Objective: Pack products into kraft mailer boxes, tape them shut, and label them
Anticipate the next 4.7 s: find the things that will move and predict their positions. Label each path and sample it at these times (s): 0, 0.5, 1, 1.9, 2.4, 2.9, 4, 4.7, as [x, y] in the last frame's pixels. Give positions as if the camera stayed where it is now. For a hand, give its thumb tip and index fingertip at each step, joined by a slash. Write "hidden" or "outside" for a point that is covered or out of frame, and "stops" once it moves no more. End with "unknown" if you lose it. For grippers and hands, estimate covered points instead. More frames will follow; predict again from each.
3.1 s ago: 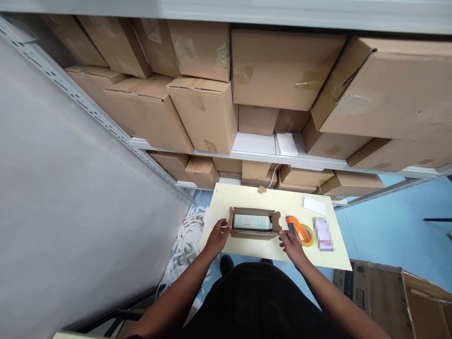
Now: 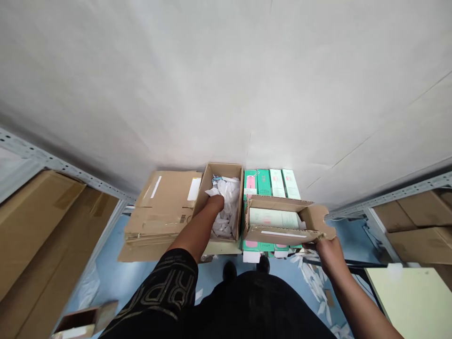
kraft mailer box: [281, 220] [277, 221] [275, 226] [431, 334] outside outside outside outside
crumpled white filler paper: hidden [220, 207] [243, 202] [381, 303] outside outside hidden hidden
right hand: [308, 231]/[308, 220] [304, 233]/[304, 222] [306, 239]/[304, 232] outside outside unknown

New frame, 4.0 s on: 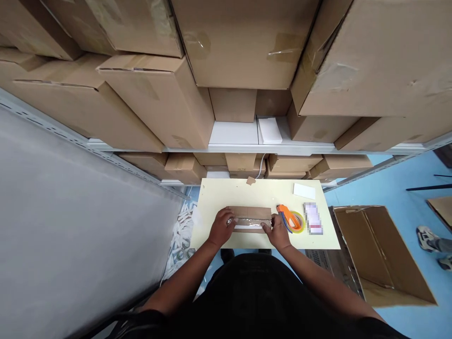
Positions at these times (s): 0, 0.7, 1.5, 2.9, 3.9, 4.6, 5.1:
kraft mailer box: [249, 219] [250, 218] [244, 234] [239, 231] [239, 231] [239, 231] [245, 229]
orange and blue tape dispenser: [290, 219] [286, 216] [248, 218] [259, 221] [248, 218] [240, 220] [242, 218]
left hand: [235, 218]/[236, 216] [240, 220]/[246, 215] [231, 211]/[234, 217] [225, 207]/[228, 210] [223, 210]/[226, 212] [227, 216]/[226, 220] [244, 236]/[235, 209]
right hand: [264, 223]/[269, 218] [289, 224]/[290, 226] [249, 214]/[258, 223] [261, 218]/[271, 226] [250, 213]/[262, 221] [239, 216]/[253, 219] [241, 215]/[255, 218]

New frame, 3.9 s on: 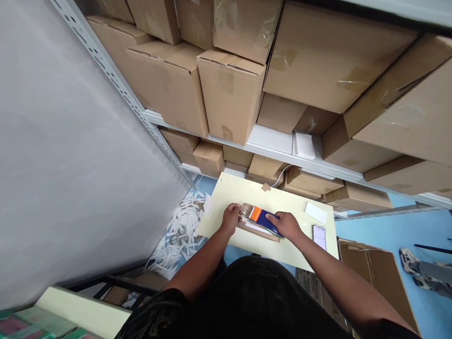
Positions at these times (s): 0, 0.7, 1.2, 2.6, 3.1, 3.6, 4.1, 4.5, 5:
kraft mailer box: [257, 227] [257, 227] [261, 227] [268, 222] [267, 221] [265, 222] [263, 219] [263, 217] [264, 213]
orange and blue tape dispenser: [263, 218] [254, 218] [258, 217] [304, 238] [300, 256] [297, 234] [301, 239] [301, 239] [297, 236]
left hand: [240, 205]/[240, 208] [239, 212]/[237, 215] [252, 235]/[250, 208] [253, 231]/[250, 207] [252, 230]/[250, 206] [250, 229]/[244, 204] [243, 226]/[242, 212] [248, 213]/[245, 210] [239, 217]/[238, 215]
right hand: [267, 214]/[275, 226] [255, 214]/[266, 222] [258, 214]/[268, 221] [298, 232]/[308, 240] [293, 239]/[298, 251] [294, 240]/[296, 243] [275, 242]/[277, 229] [279, 217]/[278, 226] [289, 240]/[293, 243]

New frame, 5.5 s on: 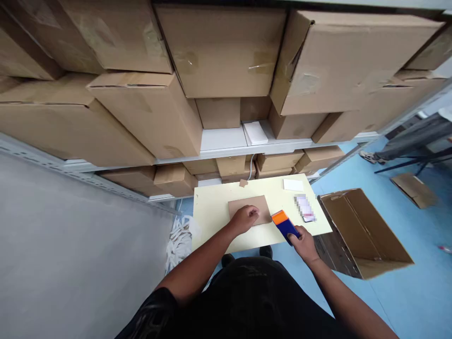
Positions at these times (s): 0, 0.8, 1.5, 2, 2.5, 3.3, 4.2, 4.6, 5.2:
kraft mailer box: [249, 209] [249, 209] [249, 209] [249, 209] [249, 209] [245, 213] [253, 205] [260, 209] [256, 208]
orange and blue tape dispenser: [285, 226] [298, 237] [307, 239] [306, 244] [285, 244] [279, 247] [282, 244] [284, 231] [289, 223]
left hand: [259, 213]/[260, 213] [290, 221]/[284, 229] [296, 225]/[289, 228] [281, 206]/[280, 207] [272, 210]/[273, 203] [227, 231]/[243, 208] [264, 223]/[247, 205] [271, 237]/[264, 220] [262, 222]/[253, 200]
right hand: [289, 233]/[290, 235] [300, 240]/[303, 245] [306, 238]/[310, 249] [303, 237]/[304, 251] [283, 234]/[278, 242] [280, 236]/[272, 242] [281, 232]/[273, 237] [286, 224]/[278, 227] [291, 217]/[285, 221]

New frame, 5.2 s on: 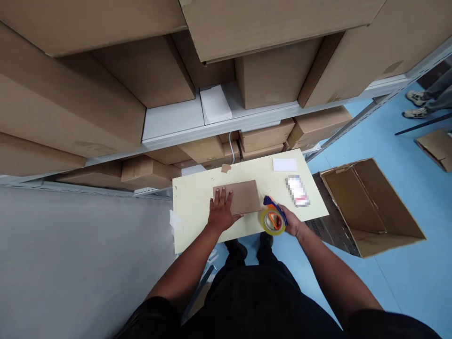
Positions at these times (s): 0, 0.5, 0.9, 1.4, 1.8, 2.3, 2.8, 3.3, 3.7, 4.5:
orange and blue tape dispenser: [273, 216] [267, 204] [266, 204] [265, 230] [267, 202] [260, 231] [262, 201] [266, 252] [270, 233] [276, 204]
left hand: [242, 215]/[231, 191] [243, 230]/[238, 206] [242, 223]/[236, 198] [248, 233]/[241, 210] [237, 221]/[231, 199] [246, 224]/[232, 203] [244, 230]/[238, 205] stops
right hand: [277, 206]/[270, 211] [270, 195]/[263, 200] [269, 195]/[264, 200] [271, 220]/[261, 222] [267, 188]/[264, 196] [269, 223]/[259, 226] [262, 190]/[260, 197] [267, 237]/[264, 247] unknown

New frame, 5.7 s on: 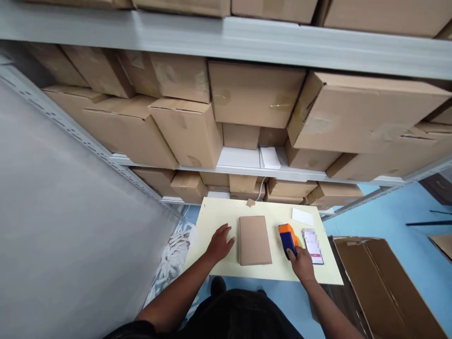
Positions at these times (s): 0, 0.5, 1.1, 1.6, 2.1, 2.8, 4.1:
kraft mailer box: [254, 240] [254, 240] [254, 240] [252, 239] [258, 244] [258, 244] [251, 230]
orange and blue tape dispenser: [288, 241] [244, 158] [239, 153] stops
left hand: [232, 238]/[231, 228] [200, 282]/[205, 275] [199, 271]/[205, 264] [239, 221]/[240, 213] [238, 242]/[236, 244] [239, 243]/[239, 236] [300, 219]/[300, 217]
right hand: [288, 248]/[291, 251] [246, 169]/[250, 167] [246, 184]/[249, 178] [258, 274]/[257, 278] [281, 239]/[274, 246] [287, 246]/[278, 243] [312, 249]/[310, 253]

